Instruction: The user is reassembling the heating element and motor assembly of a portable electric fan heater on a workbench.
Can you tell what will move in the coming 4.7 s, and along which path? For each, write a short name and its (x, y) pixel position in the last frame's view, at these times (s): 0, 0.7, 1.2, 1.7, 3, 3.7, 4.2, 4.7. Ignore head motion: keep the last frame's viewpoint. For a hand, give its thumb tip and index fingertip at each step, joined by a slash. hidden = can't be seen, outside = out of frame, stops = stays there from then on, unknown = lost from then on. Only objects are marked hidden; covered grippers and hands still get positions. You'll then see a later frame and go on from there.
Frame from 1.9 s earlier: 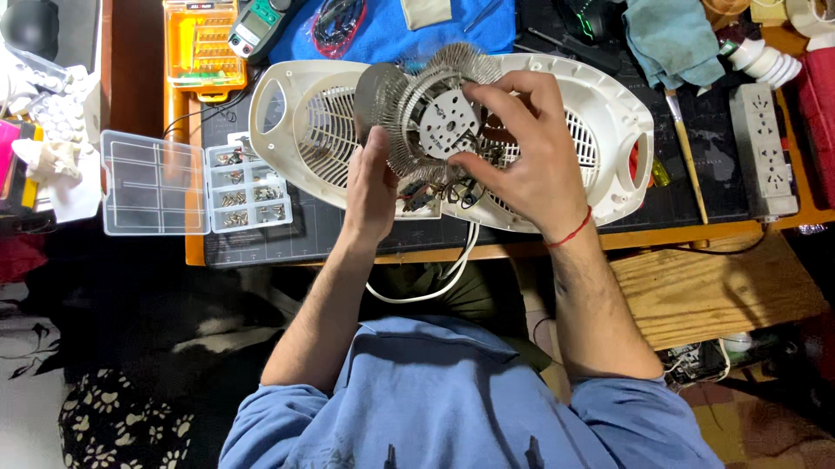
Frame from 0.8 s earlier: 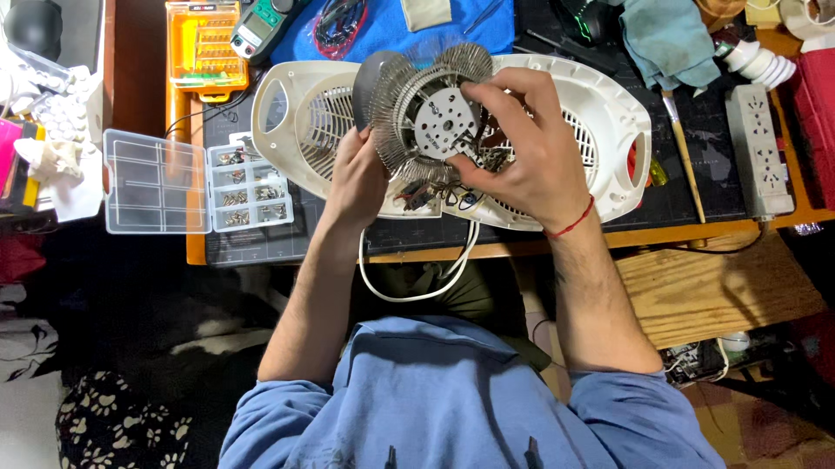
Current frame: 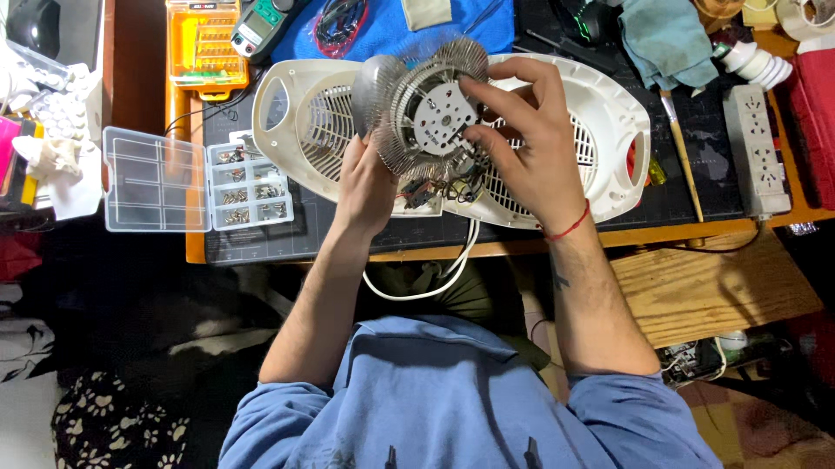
round metal heating element and fan motor assembly: (432, 113) (436, 115) (449, 107) (452, 107) (450, 105) stops
left hand: (389, 156)/(399, 117) (427, 145)/(391, 107) (450, 145)/(435, 117) (456, 141)/(337, 79) (464, 132)/(358, 74) (473, 130)/(363, 75) stops
right hand: (469, 121)/(465, 82) (469, 124)/(474, 89) (483, 120)/(492, 84) (484, 128)/(494, 86) (475, 98)/(478, 95) (474, 104)/(491, 104) stops

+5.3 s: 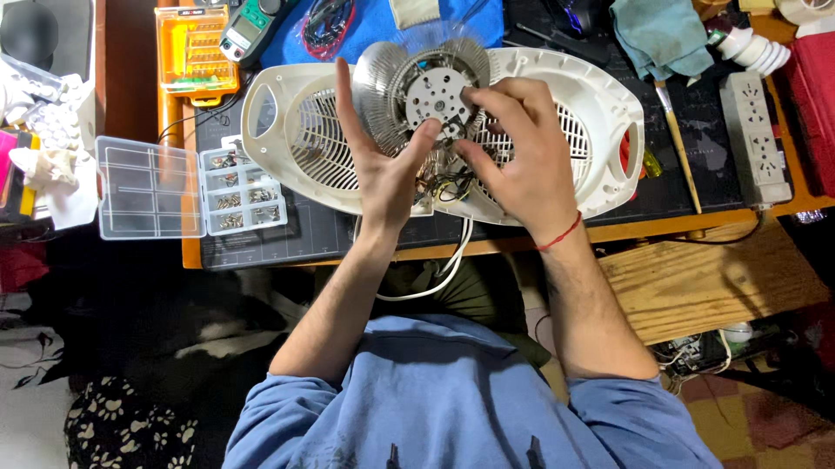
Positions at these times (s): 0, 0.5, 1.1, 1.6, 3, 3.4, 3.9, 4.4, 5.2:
round metal heating element and fan motor assembly: (432, 102) (438, 104) (439, 108) (435, 108) (487, 100) (486, 109) (446, 112) (412, 119) (406, 120)
left hand: (434, 125)/(340, 62) (440, 131)/(337, 55) (441, 132)/(347, 62) (433, 127)/(335, 63) (504, 147)/(467, 88) (487, 159)/(460, 101) (421, 140)/(418, 106) (378, 133)/(357, 96) (372, 135)/(329, 98)
right hand: (453, 141)/(468, 94) (455, 136)/(476, 80) (465, 128)/(476, 90) (493, 142)/(499, 105) (510, 152)/(524, 103) (496, 155)/(536, 88) (465, 148)/(491, 80) (436, 142)/(436, 74) (433, 137)/(428, 114)

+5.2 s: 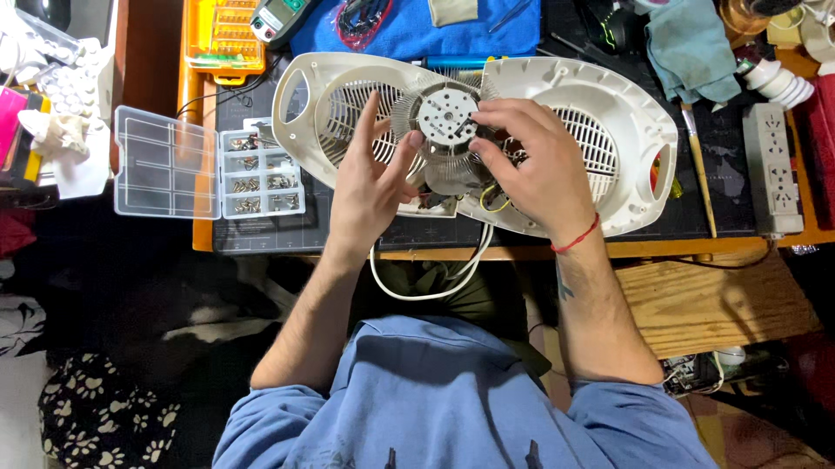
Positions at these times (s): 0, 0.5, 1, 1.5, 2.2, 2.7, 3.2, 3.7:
round metal heating element and fan motor assembly: (447, 122) (440, 122) (448, 121) (473, 107) (481, 111) (473, 109) stops
left hand: (413, 135)/(368, 93) (411, 147)/(372, 98) (420, 144)/(392, 94) (437, 122)/(405, 59) (451, 123)/(422, 69) (442, 128)/(407, 71) (428, 132)/(397, 76) (362, 180)/(354, 195)
right hand: (473, 142)/(471, 118) (479, 143)/(490, 105) (484, 145)/(500, 96) (508, 156)/(535, 94) (511, 150)/(547, 91) (509, 146)/(538, 89) (505, 142)/(536, 87) (436, 233)/(456, 236)

